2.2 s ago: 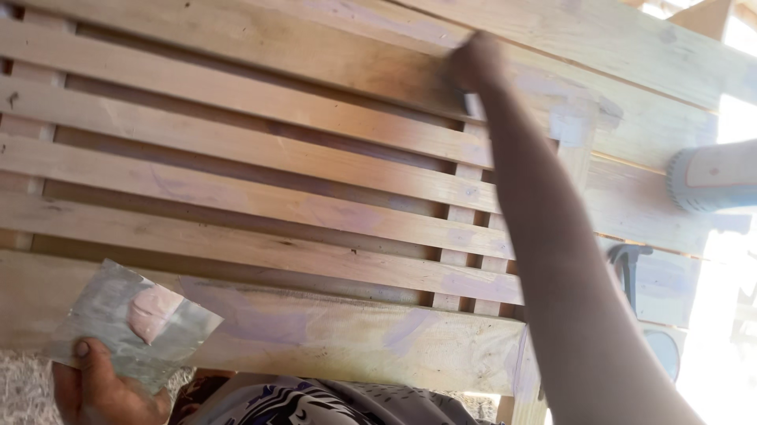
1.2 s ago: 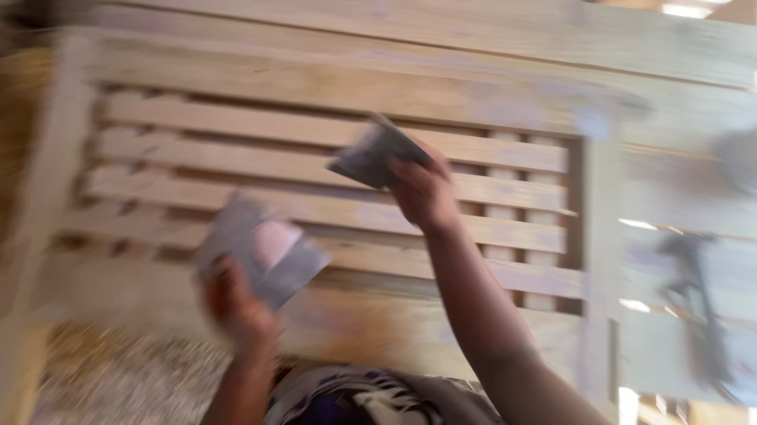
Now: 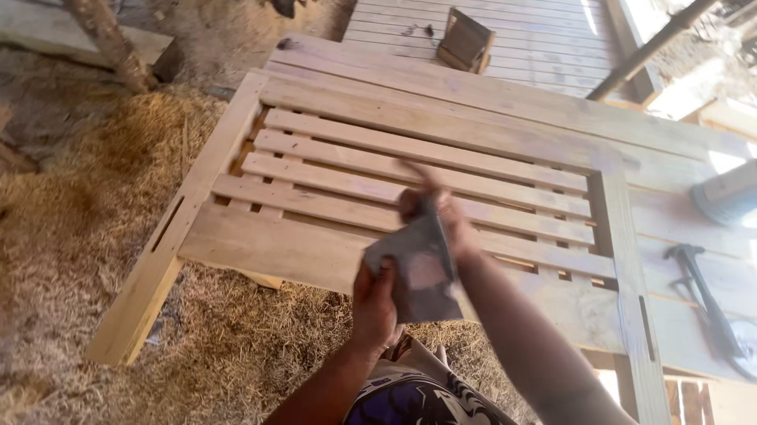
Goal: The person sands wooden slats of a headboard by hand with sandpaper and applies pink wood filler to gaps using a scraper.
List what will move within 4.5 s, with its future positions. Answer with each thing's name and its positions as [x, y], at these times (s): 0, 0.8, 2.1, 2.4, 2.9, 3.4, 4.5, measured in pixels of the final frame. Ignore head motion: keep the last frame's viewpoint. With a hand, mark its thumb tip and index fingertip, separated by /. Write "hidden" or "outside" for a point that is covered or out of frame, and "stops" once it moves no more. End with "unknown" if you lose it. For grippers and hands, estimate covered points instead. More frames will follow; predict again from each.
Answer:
square metal plate with pink filler: [414, 269] [489, 191] [434, 216] [433, 216] [410, 225] [466, 179] [326, 171]
flat metal scraper blade: [438, 218] [542, 208] [548, 154] [570, 126] [590, 145] [542, 170] [400, 192]
left hand: [375, 257]/[383, 239] [478, 186]/[480, 182] [424, 210]/[416, 211] [424, 209]/[413, 207] [398, 220]/[393, 223] [453, 181]/[441, 171] [297, 168]/[307, 156]
right hand: [449, 208]/[404, 180] [537, 220]/[534, 214] [552, 154]/[549, 153] [581, 123]/[568, 127] [594, 146]/[581, 149] [544, 176]/[539, 165] [404, 210]/[407, 188]

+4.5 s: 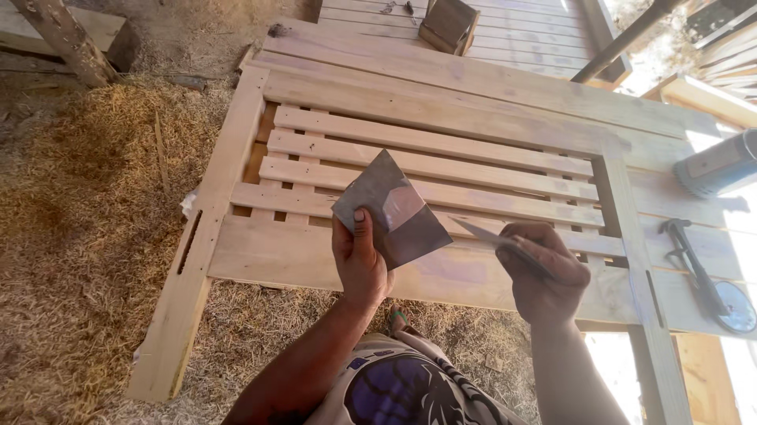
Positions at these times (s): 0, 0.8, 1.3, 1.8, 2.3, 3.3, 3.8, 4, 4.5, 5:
square metal plate with pink filler: [390, 210] [400, 235] [324, 208] [325, 174] [311, 201] [301, 235] [296, 231] [298, 238] [316, 233] [319, 163]
flat metal scraper blade: [497, 240] [445, 195] [428, 197] [376, 198] [432, 94] [446, 99] [501, 120] [527, 110] [481, 128] [392, 163]
left hand: [359, 212]/[363, 193] [373, 219]/[384, 202] [297, 204]/[298, 189] [309, 180]/[304, 166] [292, 200]/[290, 196] [283, 227]/[280, 219] [278, 226]/[275, 218] [276, 233]/[273, 226] [292, 232]/[288, 221] [294, 173]/[292, 158]
right hand: [498, 256]/[513, 240] [449, 156]/[405, 135] [416, 202]/[412, 194] [388, 206]/[380, 204] [437, 95]/[432, 95] [455, 105]/[438, 105] [507, 132]/[493, 119] [521, 122]/[519, 116] [377, 123]/[377, 122] [392, 172]/[385, 152]

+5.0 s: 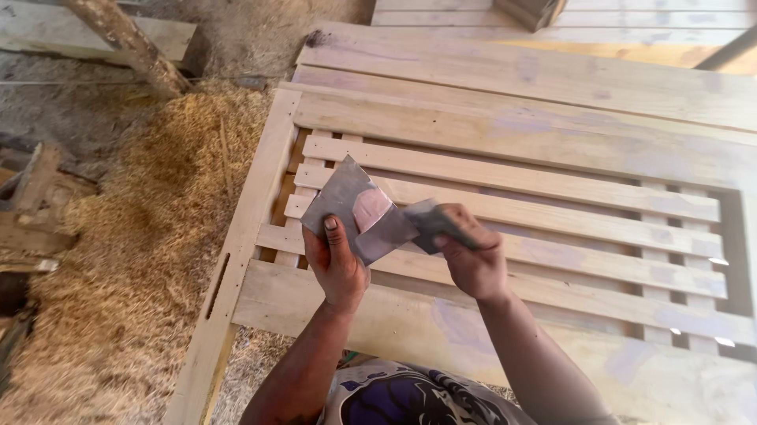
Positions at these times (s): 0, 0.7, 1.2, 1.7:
square metal plate with pink filler: [358, 211] [382, 268] [391, 301] [404, 358]
flat metal scraper blade: [435, 226] [438, 280] [579, 161] [552, 155]
left hand: [330, 223]/[331, 203] [365, 288]/[376, 257] [375, 316]/[375, 303] [392, 369]/[384, 355]
right hand: [435, 234]/[429, 214] [436, 289]/[436, 285] [583, 167]/[580, 167] [550, 156]/[545, 141]

